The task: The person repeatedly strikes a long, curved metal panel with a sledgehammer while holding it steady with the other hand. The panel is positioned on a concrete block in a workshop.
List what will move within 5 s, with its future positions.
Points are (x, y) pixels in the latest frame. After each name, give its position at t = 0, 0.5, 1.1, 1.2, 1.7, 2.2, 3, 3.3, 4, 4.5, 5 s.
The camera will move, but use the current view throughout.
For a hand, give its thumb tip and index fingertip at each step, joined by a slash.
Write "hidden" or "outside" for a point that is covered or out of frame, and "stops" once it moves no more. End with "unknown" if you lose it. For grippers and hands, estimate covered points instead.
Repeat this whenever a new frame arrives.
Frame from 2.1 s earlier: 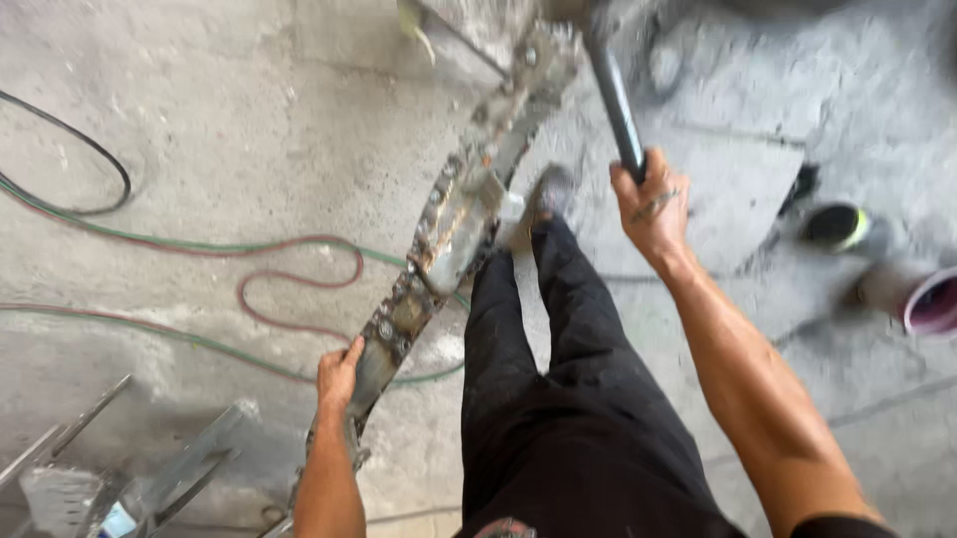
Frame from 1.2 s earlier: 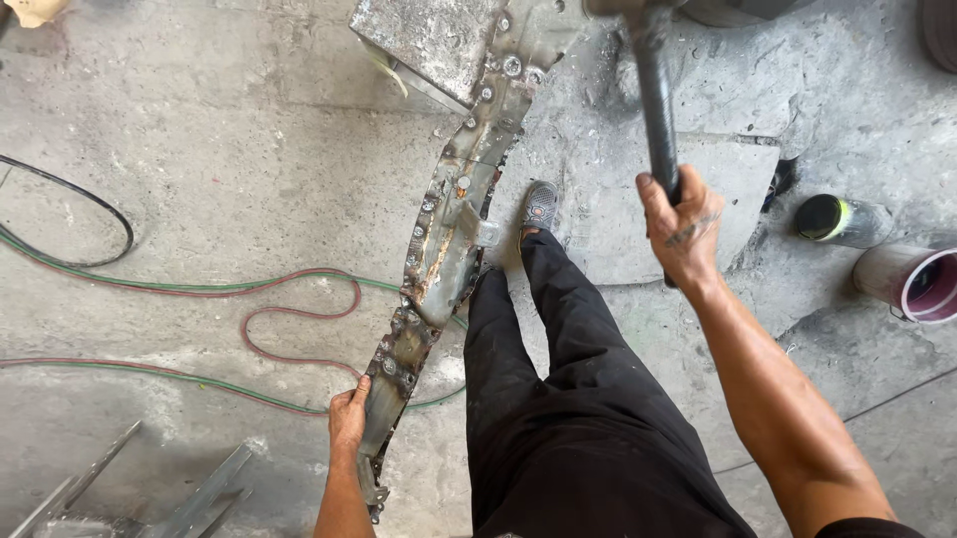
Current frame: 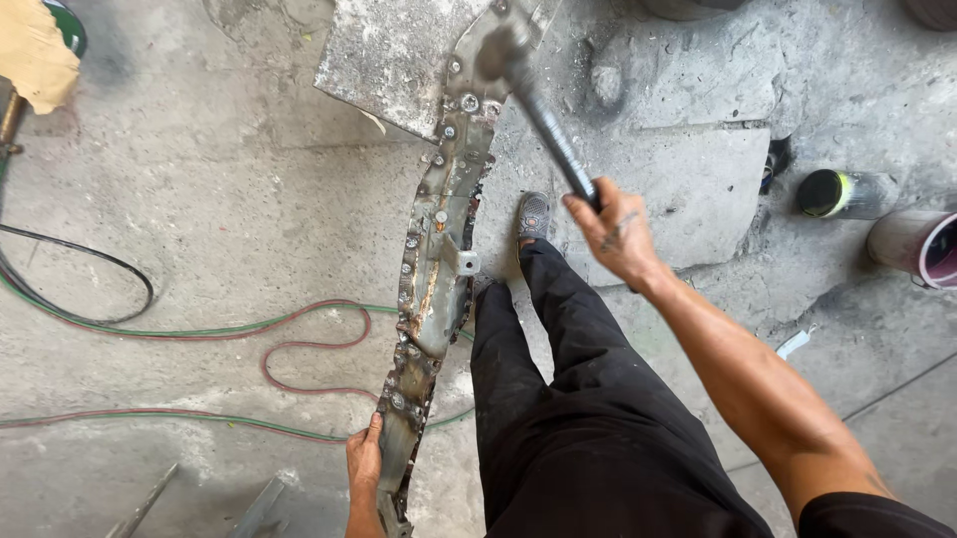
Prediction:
long curved metal panel: (438, 281) (441, 280) (443, 281) (443, 285) (447, 291) (445, 288) (440, 272) (441, 275) (450, 286) (460, 303) (470, 317)
steel-handled sledgehammer: (553, 142) (605, 78) (645, 28) (649, 30) (613, 71) (617, 154) (565, 171) (564, 175) (482, 51) (472, 28) (472, 28)
left hand: (377, 410)/(382, 436) (380, 412)/(382, 442) (382, 411)/(384, 432) (382, 413)/(384, 426) (383, 421)/(385, 441) (378, 417)/(376, 434) (373, 400)/(374, 424) (377, 399)/(378, 426) (390, 429)/(395, 454) (398, 452)/(400, 492) (391, 472)/(406, 498)
right hand: (572, 198)/(584, 205) (607, 123)/(617, 135) (633, 69)/(641, 92) (631, 71)/(638, 91) (610, 89)/(622, 105) (620, 203)/(639, 222) (584, 211)/(606, 219) (585, 210)/(607, 220) (483, 7)/(477, 25) (505, 192)/(497, 200) (506, 261)/(494, 263)

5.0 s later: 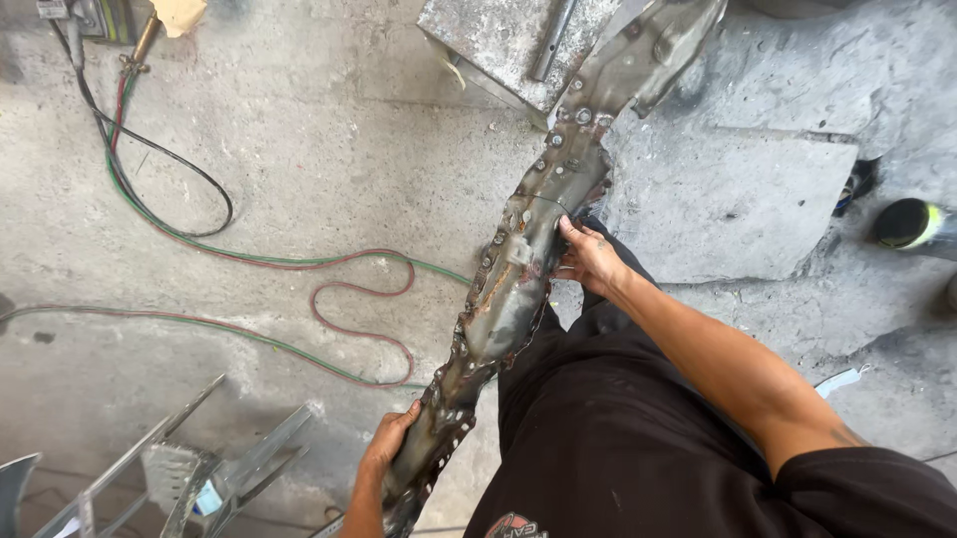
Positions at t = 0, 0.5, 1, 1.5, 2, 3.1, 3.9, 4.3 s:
long curved metal panel: (516, 269) (479, 246) (440, 225) (411, 201) (380, 170) (402, 155) (400, 150) (402, 139)
steel-handled sledgehammer: (564, 15) (564, 15) (564, 15) (564, 15) (564, 15) (564, 15) outside (541, 81)
left hand: (419, 399)/(427, 426) (408, 378)/(426, 391) (341, 364)/(367, 354) (363, 362)/(355, 313) (307, 299)/(305, 269) (273, 285)/(286, 259) (276, 284)/(289, 261) (277, 263)/(290, 242)
right hand: (562, 216)/(549, 220) (530, 181)/(521, 187) (490, 137)/(489, 142) (442, 100)/(454, 103) (392, 66)/(433, 81) (567, 47)/(594, 39) (561, 101)/(583, 102) (532, 164)/(550, 164)

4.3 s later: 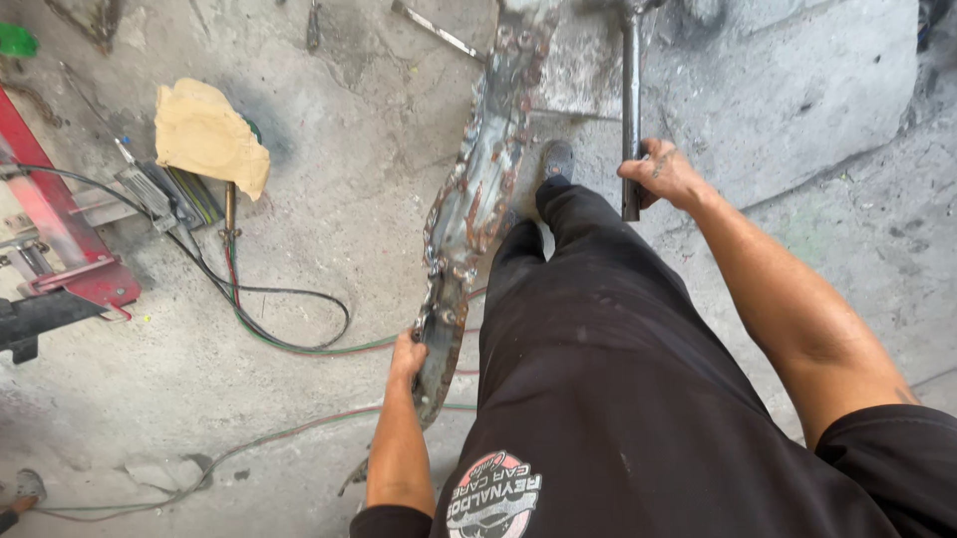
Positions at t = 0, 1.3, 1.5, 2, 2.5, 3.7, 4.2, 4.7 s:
long curved metal panel: (476, 194) (460, 204) (455, 212) (477, 194) (460, 198) (468, 207) (459, 205) (452, 211)
steel-handled sledgehammer: (631, 102) (626, 139) (627, 138) (599, 168) (575, 157) (597, 123) (593, 141) (584, 121)
left hand: (424, 346)/(424, 323) (410, 346)/(403, 337) (405, 353)/(397, 349) (429, 332)/(420, 321) (405, 328)/(395, 322) (414, 352)/(407, 335) (407, 354)/(403, 336) (403, 356)/(402, 337)
right hand: (624, 166)/(634, 157) (623, 161)/(612, 169) (617, 162)/(607, 167) (594, 190)/(600, 191) (587, 187)/(600, 192) (615, 166)/(621, 164) (609, 179)/(619, 173) (597, 156)/(601, 147)

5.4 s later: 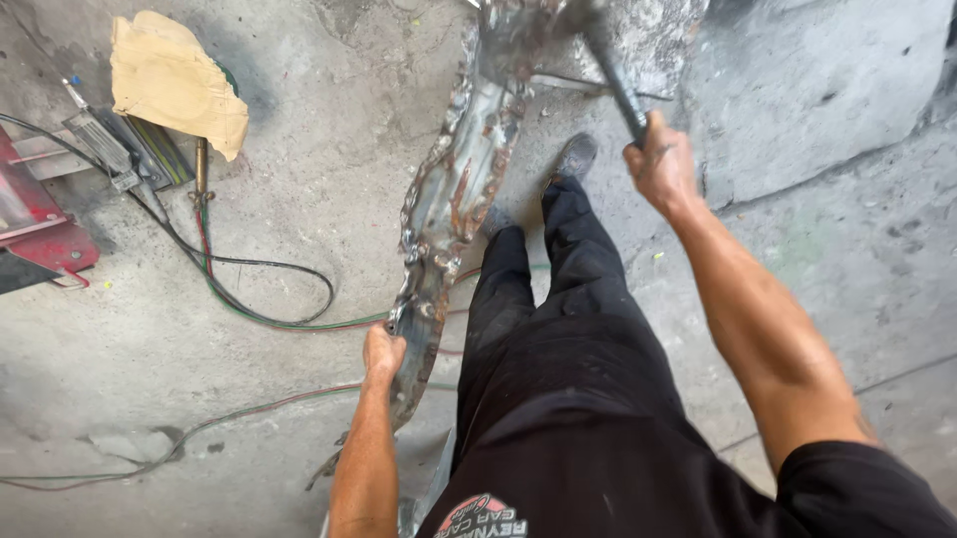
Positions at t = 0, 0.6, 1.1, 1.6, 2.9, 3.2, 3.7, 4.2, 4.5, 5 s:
long curved metal panel: (456, 182) (459, 182) (458, 189) (460, 188) (460, 191) (455, 191) (462, 189) (465, 182) (464, 185) (459, 147)
steel-handled sledgehammer: (625, 97) (615, 95) (675, 98) (645, 101) (658, 103) (624, 88) (634, 106) (590, 118) (595, 124) (624, 120)
left hand: (395, 338)/(395, 323) (392, 341)/(392, 328) (397, 346)/(398, 321) (399, 349)/(398, 332) (398, 351)/(400, 336) (398, 343)/(397, 328) (403, 340)/(401, 329) (400, 333)/(402, 314) (402, 329)/(399, 310) (404, 295)/(395, 286)
right hand: (640, 143)/(652, 134) (632, 144)/(643, 132) (656, 139)/(669, 140) (649, 145)/(658, 141) (652, 155)/(662, 147) (639, 139)/(651, 126) (634, 151)/(643, 146) (612, 167)/(616, 155) (618, 165)/(623, 152) (628, 175)/(638, 169)

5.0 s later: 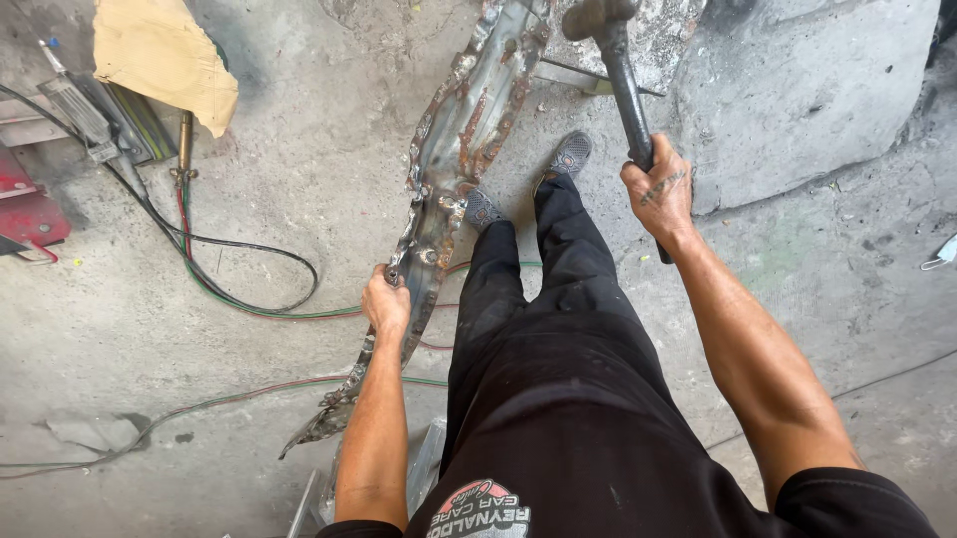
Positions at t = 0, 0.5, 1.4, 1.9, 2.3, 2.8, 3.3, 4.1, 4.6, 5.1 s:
steel-handled sledgehammer: (631, 108) (601, 95) (619, 114) (632, 61) (647, 86) (627, 116) (631, 117) (650, 120) stops
left hand: (398, 279)/(389, 270) (387, 292)/(376, 274) (404, 292)/(401, 268) (399, 294)/(400, 269) (395, 292)/(398, 271) (401, 297)/(406, 274) (404, 284)/(406, 264) (401, 288)/(404, 261) (399, 297)/(404, 273) (404, 300)/(405, 275)
right hand: (632, 164)/(642, 158) (615, 136)/(622, 128) (623, 159)/(633, 154) (633, 116)/(639, 110) (642, 141)/(649, 140) (625, 167)/(634, 160) (625, 170)/(631, 161) (637, 168)/(645, 159) (640, 168)/(647, 164) (645, 162)/(652, 159)

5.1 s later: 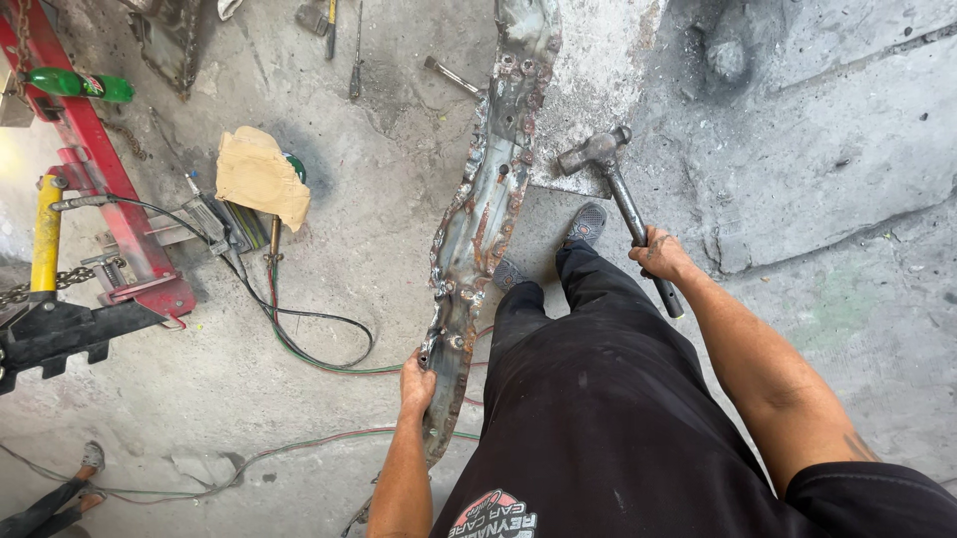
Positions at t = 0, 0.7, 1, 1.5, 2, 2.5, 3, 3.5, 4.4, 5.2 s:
long curved metal panel: (478, 221) (487, 222) (480, 242) (483, 244) (482, 238) (483, 241) (480, 237) (476, 234) (470, 238) (441, 226)
steel-handled sledgehammer: (628, 212) (633, 210) (618, 122) (592, 102) (622, 116) (628, 118) (627, 179) (619, 186) (624, 184) (581, 213)
left hand: (427, 372)/(429, 350) (430, 372)/(434, 349) (419, 379)/(419, 355) (417, 374)/(418, 352) (414, 371)/(417, 349) (410, 373)/(414, 351) (407, 371)/(409, 348) (413, 367)/(409, 355) (410, 374)/(410, 364) (360, 338)/(364, 315)
right hand: (629, 250)/(637, 246) (631, 248)/(637, 248) (621, 186)/(632, 182) (611, 159)/(615, 149) (627, 170)/(629, 163) (637, 176)/(636, 165) (621, 226)/(635, 218) (616, 233)/(629, 227) (621, 231)/(626, 228) (557, 243)/(566, 242)

